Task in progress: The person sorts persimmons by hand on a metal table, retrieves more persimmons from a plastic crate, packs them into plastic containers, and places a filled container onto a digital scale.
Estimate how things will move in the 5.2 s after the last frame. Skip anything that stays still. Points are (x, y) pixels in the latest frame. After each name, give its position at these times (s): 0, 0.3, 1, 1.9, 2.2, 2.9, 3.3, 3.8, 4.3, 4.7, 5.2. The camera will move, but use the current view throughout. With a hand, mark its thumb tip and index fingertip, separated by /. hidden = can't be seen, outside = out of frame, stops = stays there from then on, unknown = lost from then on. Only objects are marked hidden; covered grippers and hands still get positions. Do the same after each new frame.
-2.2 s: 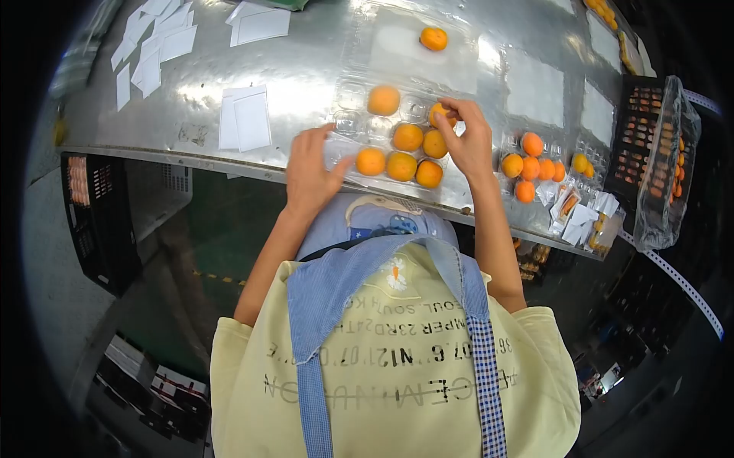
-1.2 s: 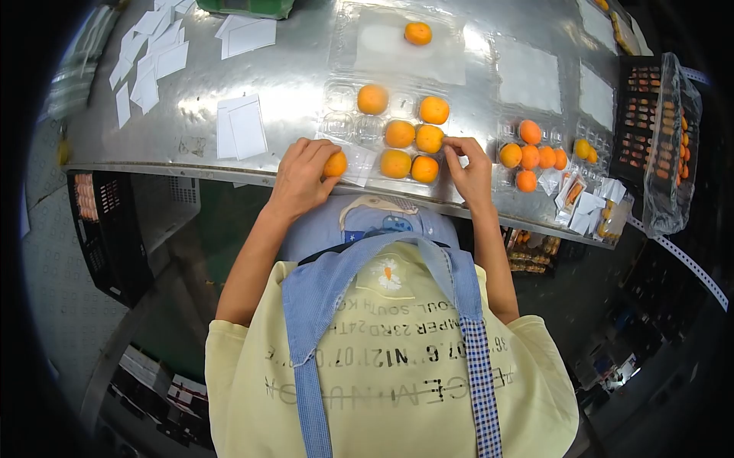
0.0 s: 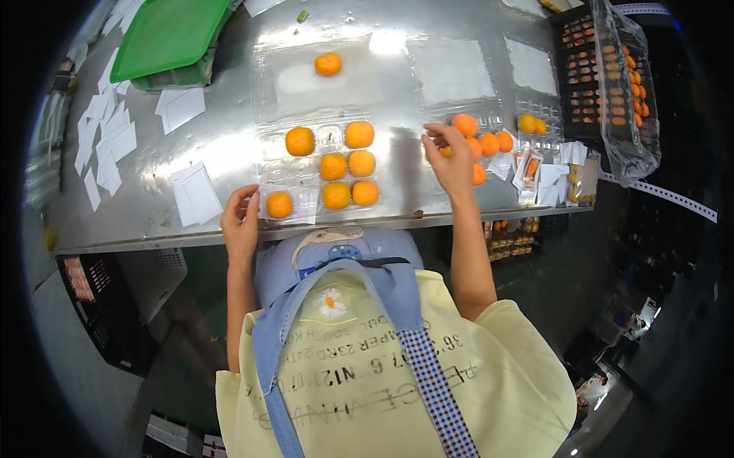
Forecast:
yellow-orange persimmon: (446, 149) (449, 155) (447, 152) (378, 157) (374, 152) (346, 127) (328, 140) stops
yellow-orange persimmon: (299, 141) (299, 141) (299, 141) (299, 141) (299, 141) (299, 141) (299, 141) (296, 145) (312, 136) (296, 165) (279, 177)
left hand: (256, 197)/(257, 187) (255, 201)/(255, 193) (260, 196)/(261, 188) (323, 138)/(324, 139) (330, 137)/(328, 135) (179, 289)/(182, 284) (186, 258)/(179, 256) (187, 233)/(181, 231) (205, 216)/(201, 211) (287, 192)/(266, 155) (268, 183)/(284, 170)
right hand: (426, 143)/(429, 130) (450, 166)/(461, 143) (441, 164)/(456, 142) (373, 173)/(385, 140) (372, 167)/(384, 135) (353, 125)/(341, 128) (332, 152)/(329, 127) (299, 158)/(290, 132) (311, 147)/(305, 124) (307, 152)/(291, 160) (288, 199)/(279, 157)

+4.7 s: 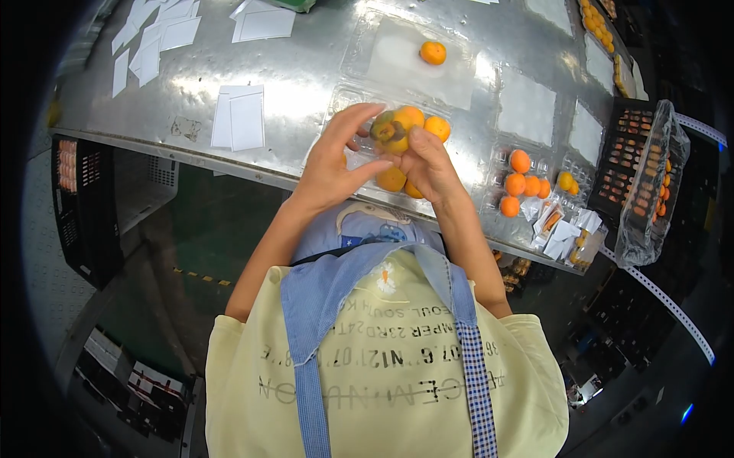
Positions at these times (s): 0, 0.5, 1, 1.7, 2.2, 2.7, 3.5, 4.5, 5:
yellow-orange persimmon: (390, 132) (371, 135) (386, 109) stops
yellow-orange persimmon: (398, 149) (398, 149) (398, 149) (398, 149) (396, 149) (383, 159) (362, 165) (374, 186) (372, 191)
yellow-orange persimmon: (423, 157) (423, 157) (423, 157) (423, 157) (423, 157) (423, 157) (426, 156) (408, 172) (406, 170)
left hand: (379, 154)/(377, 108) (361, 136)/(372, 130) (320, 129)/(329, 123) (334, 145)/(339, 137) (343, 149)/(347, 140) (372, 162)/(386, 140) (369, 187)/(380, 146) (397, 174)/(407, 163) (385, 151)/(403, 173)
right hand: (417, 126)/(387, 124) (374, 161)/(388, 117) (384, 124)/(395, 95) (401, 157)/(416, 142) (398, 162)/(410, 145) (406, 178)/(427, 149) (422, 163)/(444, 152) (410, 188)/(429, 160) (415, 178)/(426, 151)

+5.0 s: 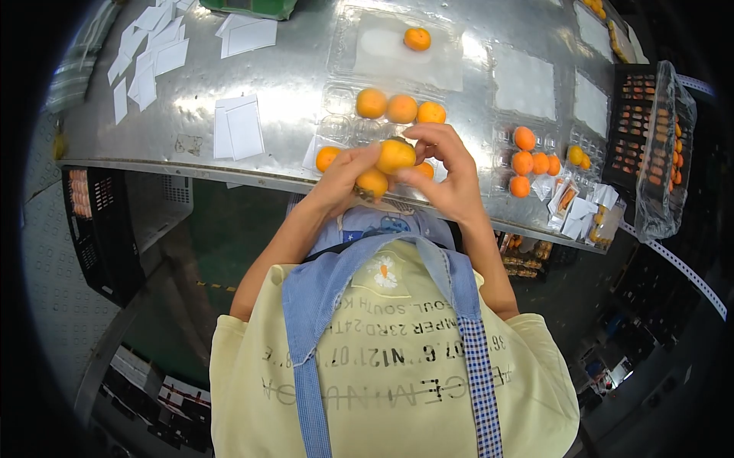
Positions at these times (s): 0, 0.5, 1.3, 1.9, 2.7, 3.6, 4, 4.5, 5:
yellow-orange persimmon: (372, 183) (367, 178) (369, 167) (362, 148) (369, 147) (386, 161) (400, 138) stops
yellow-orange persimmon: (396, 156) (390, 158) (408, 149) (424, 145) stops
left hand: (372, 140)/(396, 160) (371, 135)/(385, 154) (368, 143)/(383, 152) (364, 150)/(362, 128) (362, 145)/(370, 129) (385, 156)/(384, 141) (343, 135)/(344, 125) (320, 140)/(321, 132) (307, 144)/(307, 136)
right hand: (404, 163)/(412, 134) (403, 161)/(404, 140) (421, 150)/(404, 134) (426, 160)/(429, 129) (427, 157)/(432, 130) (387, 180)/(392, 139) (395, 152)/(407, 125) (391, 148)/(402, 130) (448, 156)/(458, 144)

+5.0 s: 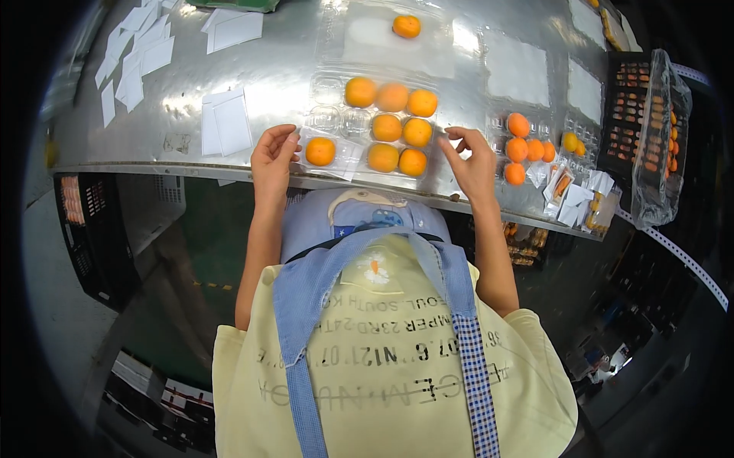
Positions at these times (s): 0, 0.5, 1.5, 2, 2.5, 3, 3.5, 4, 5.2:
yellow-orange persimmon: (382, 157) (382, 157) (403, 151) (398, 153) (392, 155) stops
deep orange persimmon: (547, 151) (547, 151) (547, 151) (547, 151) (547, 151) (547, 151) (547, 151) (548, 153) (502, 162)
left hand: (296, 136)/(295, 127) (316, 133)/(310, 121) (425, 156)/(427, 148) (420, 179)/(434, 151) (430, 182)/(445, 149) (298, 110)/(294, 103) (314, 113)/(310, 104) (319, 114)/(319, 104) (468, 148)/(467, 142)
right hand: (441, 144)/(450, 131) (448, 176)/(457, 159) (452, 163)/(454, 152) (468, 160)/(468, 152) (458, 161)/(458, 155) (549, 158)/(562, 150) (543, 159)/(556, 142) (547, 158)/(553, 148) (514, 174)/(504, 142)

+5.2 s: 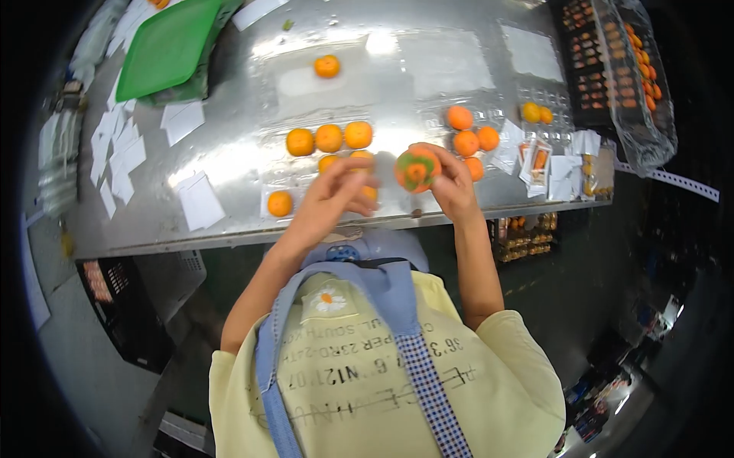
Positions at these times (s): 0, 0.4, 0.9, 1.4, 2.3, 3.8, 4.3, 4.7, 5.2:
deep orange persimmon: (417, 169) (330, 204) (312, 205) (331, 168) (300, 171) stops
deep orange persimmon: (459, 118) (459, 118) (459, 118) (459, 118) (459, 118) (323, 178) (293, 175) (292, 183) (266, 148)
left hand: (361, 173)/(372, 164) (298, 162)/(348, 172) (292, 188)/(313, 146) (223, 185)/(236, 171) (242, 193)/(247, 186) (295, 184)/(303, 158) (258, 172)/(293, 161) (274, 185)/(280, 167) (221, 211)/(223, 200)
right hand: (432, 177)/(417, 147) (376, 203)/(374, 160) (320, 225)/(320, 186) (326, 185)/(332, 151) (300, 187)/(291, 160) (314, 204)/(307, 160) (316, 198)/(315, 158) (290, 204)/(283, 167) (267, 160)/(261, 137)

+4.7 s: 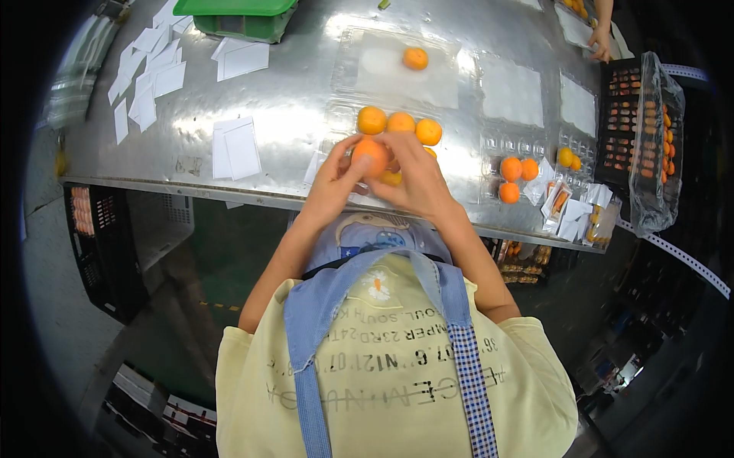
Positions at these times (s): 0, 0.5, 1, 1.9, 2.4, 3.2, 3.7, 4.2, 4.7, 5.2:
deep orange persimmon: (368, 158) (340, 115) stops
left hand: (363, 154)/(362, 139) (272, 164)/(275, 154) (289, 160)/(292, 151) (339, 156)/(338, 148) (340, 188)/(339, 179) (320, 185)/(317, 174) (310, 165)/(307, 153) (329, 150)/(328, 136) (373, 160)/(362, 141) (534, 262)/(540, 256)
right hand: (372, 179)/(380, 140) (341, 127)/(343, 102) (347, 128)/(347, 103) (489, 179)/(504, 164) (492, 137)/(506, 118) (488, 170)/(490, 156) (464, 205)/(462, 197) (456, 236)/(455, 230) (482, 258)/(481, 254) (515, 271)/(518, 268)

